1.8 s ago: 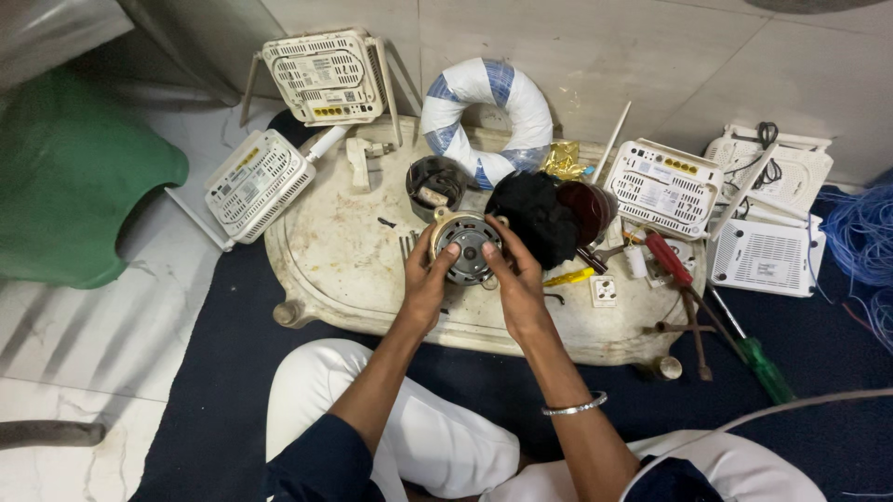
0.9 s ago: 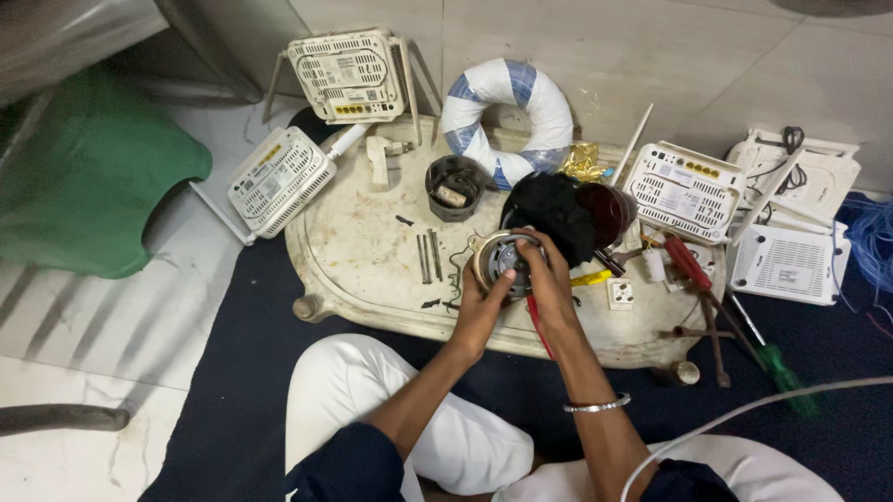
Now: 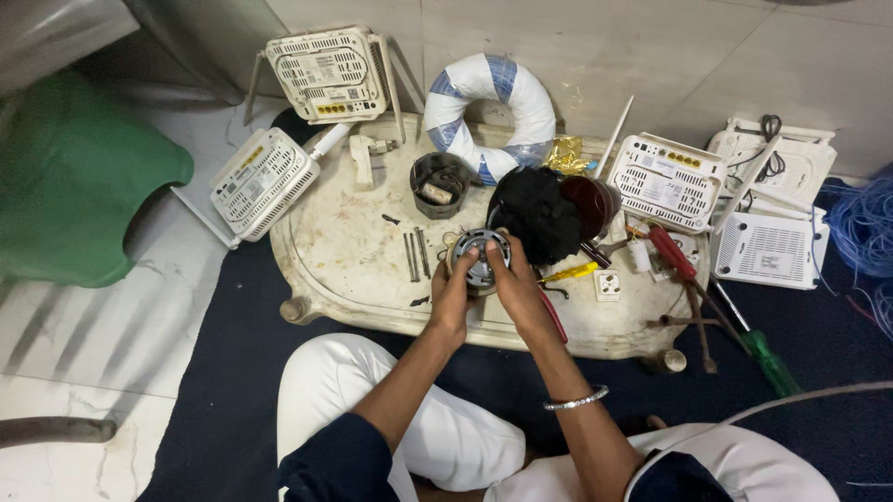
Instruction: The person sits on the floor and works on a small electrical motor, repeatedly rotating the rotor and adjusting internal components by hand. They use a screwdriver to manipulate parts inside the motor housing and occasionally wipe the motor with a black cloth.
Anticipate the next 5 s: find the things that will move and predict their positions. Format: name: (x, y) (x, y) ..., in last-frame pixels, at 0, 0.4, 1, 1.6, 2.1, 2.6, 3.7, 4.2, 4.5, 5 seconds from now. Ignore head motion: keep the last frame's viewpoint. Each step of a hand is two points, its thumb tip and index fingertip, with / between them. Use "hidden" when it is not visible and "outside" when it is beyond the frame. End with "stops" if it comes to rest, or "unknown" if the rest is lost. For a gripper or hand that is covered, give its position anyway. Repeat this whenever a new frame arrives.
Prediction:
left hand: (471, 253)/(467, 250) (473, 253)/(472, 248) (451, 242)/(477, 242) (457, 243)/(483, 246) (456, 246)/(481, 259) (447, 246)/(476, 246) (486, 264)/(488, 266) (464, 249)/(474, 246) (414, 244)/(462, 236) (438, 244)/(474, 245)
right hand: (492, 243)/(496, 233) (481, 260)/(492, 219) (475, 296)/(497, 208) (479, 293)/(494, 218) (479, 293)/(488, 222) (483, 303)/(481, 249) (482, 291)/(495, 248) (471, 290)/(476, 242) (468, 298)/(478, 240) (471, 299)/(504, 227)

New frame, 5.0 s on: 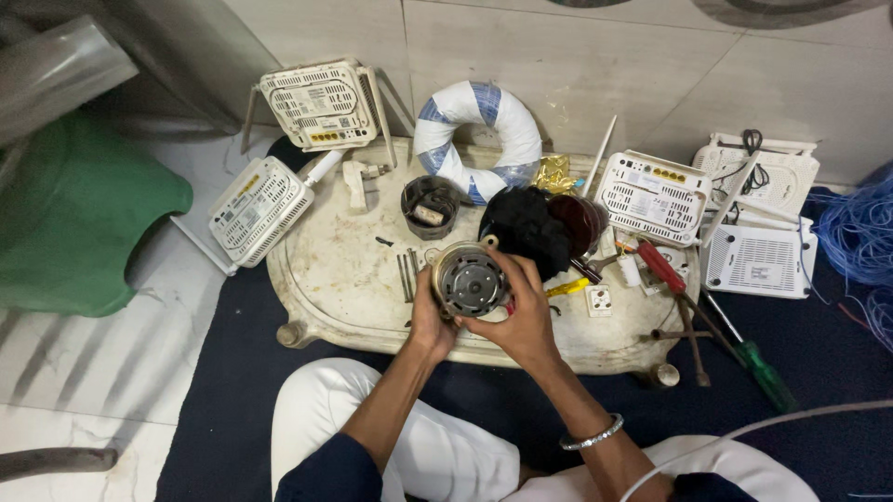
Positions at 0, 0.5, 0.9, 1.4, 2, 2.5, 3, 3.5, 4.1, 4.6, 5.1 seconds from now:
round vented metal motor cover: (472, 283) (472, 284) (467, 290) (467, 288) (470, 289) (470, 289) (473, 287) (490, 273) (488, 278) stops
left hand: (427, 264)/(464, 264) (428, 264)/(467, 260) (424, 267)/(468, 261) (395, 270)/(469, 262) (429, 282)/(471, 270) (430, 274)/(469, 267) (431, 270)/(470, 264) (445, 280)/(482, 262) (450, 280)/(470, 259) (457, 283)/(469, 261) (464, 288)/(456, 259)
right hand: (459, 320)/(489, 249) (459, 320)/(489, 248) (456, 328)/(484, 254) (452, 326)/(483, 251) (456, 325)/(486, 253) (456, 326)/(487, 252) (455, 321)/(490, 251) (479, 294)/(503, 237) (478, 310)/(500, 247) (473, 316)/(486, 250) (480, 324)/(488, 255)

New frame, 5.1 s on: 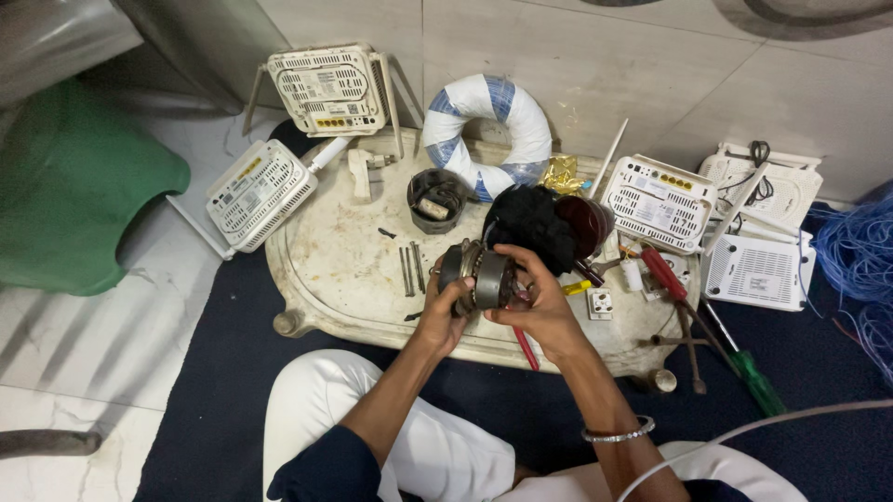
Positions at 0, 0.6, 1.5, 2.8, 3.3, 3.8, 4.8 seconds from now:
left hand: (468, 283)/(460, 253) (459, 281)/(462, 254) (460, 282)/(467, 252) (461, 284)/(469, 257) (460, 283)/(474, 272) (447, 270)/(474, 262) (443, 259)/(465, 240)

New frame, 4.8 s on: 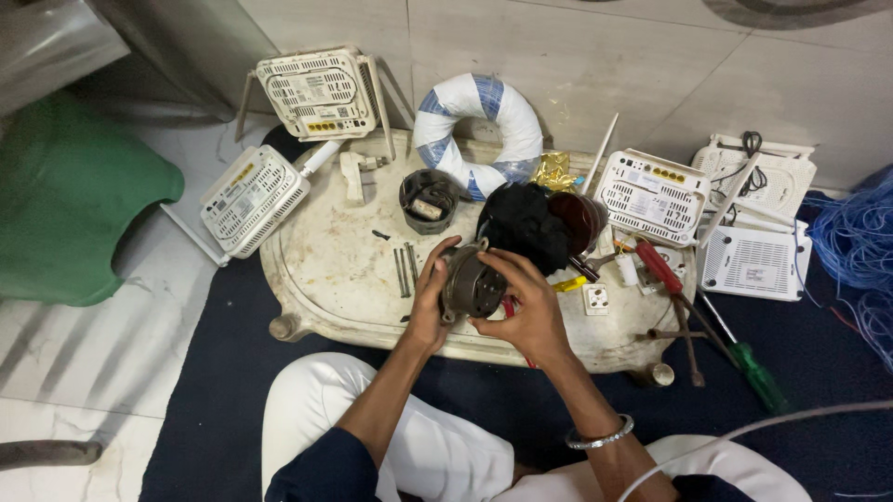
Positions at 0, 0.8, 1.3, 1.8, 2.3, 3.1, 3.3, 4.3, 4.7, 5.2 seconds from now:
small electric motor body: (452, 276) (453, 280) (453, 281) (455, 282) (455, 284) (457, 284) (459, 285) (487, 290) stops
round vented metal motor cover: (474, 284) (475, 289) (475, 288) (477, 291) (478, 293) (479, 293) (480, 295) (499, 307) (492, 309) (487, 315)
left hand: (438, 258)/(460, 239) (427, 259)/(462, 246) (438, 262)/(459, 247) (440, 265)/(462, 248) (445, 266)/(467, 251) (457, 269)/(470, 251) (461, 271)/(470, 253) (458, 269)/(482, 263) (471, 280)/(479, 264) (448, 285)/(476, 263)
right hand: (473, 322)/(478, 255) (467, 324)/(489, 250) (464, 324)/(483, 252) (465, 324)/(483, 260) (462, 325)/(491, 259) (462, 327)/(495, 262) (459, 325)/(494, 257) (529, 260)/(510, 271) (526, 268)/(517, 271) (520, 277)/(510, 276)

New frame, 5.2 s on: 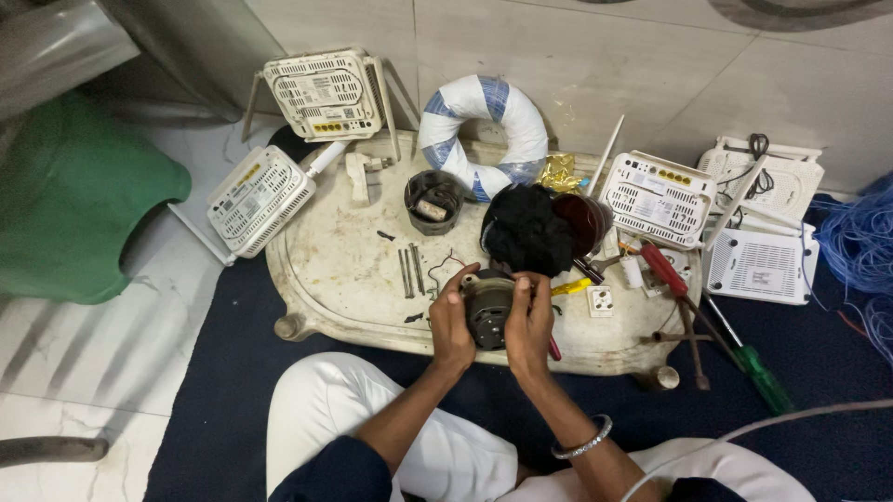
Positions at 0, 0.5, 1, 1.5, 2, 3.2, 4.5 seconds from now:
right hand: (523, 280)/(513, 279) (526, 274)/(511, 278) (542, 278)/(517, 279) (539, 282)/(513, 279) (529, 280)/(508, 278) (533, 284)/(510, 282) (540, 281)/(516, 280)

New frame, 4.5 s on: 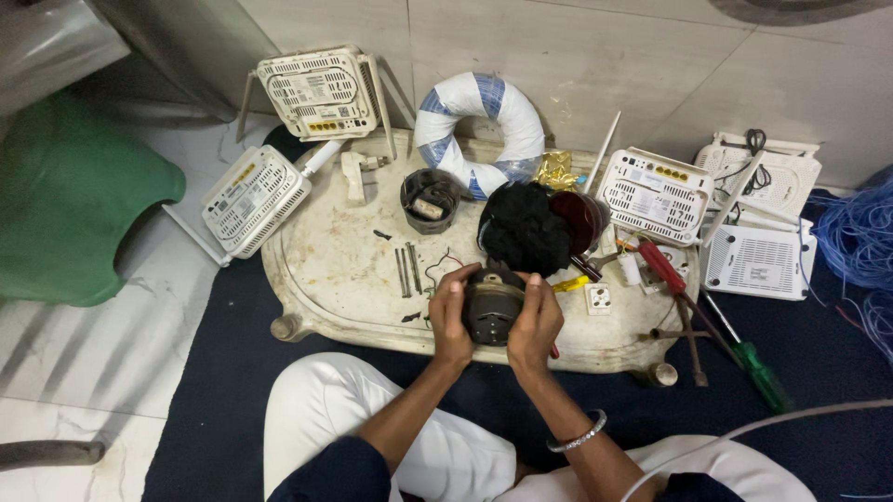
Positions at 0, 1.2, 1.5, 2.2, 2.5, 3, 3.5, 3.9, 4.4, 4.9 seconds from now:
small electric motor body: (494, 287) (492, 289) (491, 289) (493, 290) (494, 289) (493, 289) (491, 290) (482, 294) (469, 296) (467, 295)
round vented metal motor cover: (491, 315) (490, 317) (490, 318) (492, 317) (493, 319) (490, 318) (489, 319) (481, 315) (470, 293) (470, 290)
left hand: (454, 281)/(477, 267) (454, 285)/(478, 273) (458, 287)/(478, 273) (457, 283)/(477, 273) (454, 279)/(476, 275) (449, 282)/(475, 276) (448, 279)/(473, 277) (452, 269)/(467, 277) (449, 265)/(458, 264) (446, 263)/(457, 259)
right hand: (538, 279)/(514, 277) (526, 276)/(513, 279) (521, 280)/(512, 276) (535, 281)/(510, 279) (540, 284)/(512, 278) (540, 284)/(512, 279) (539, 285)/(512, 280) (527, 269)/(515, 272) (447, 331)/(479, 260) (459, 321)/(481, 255)

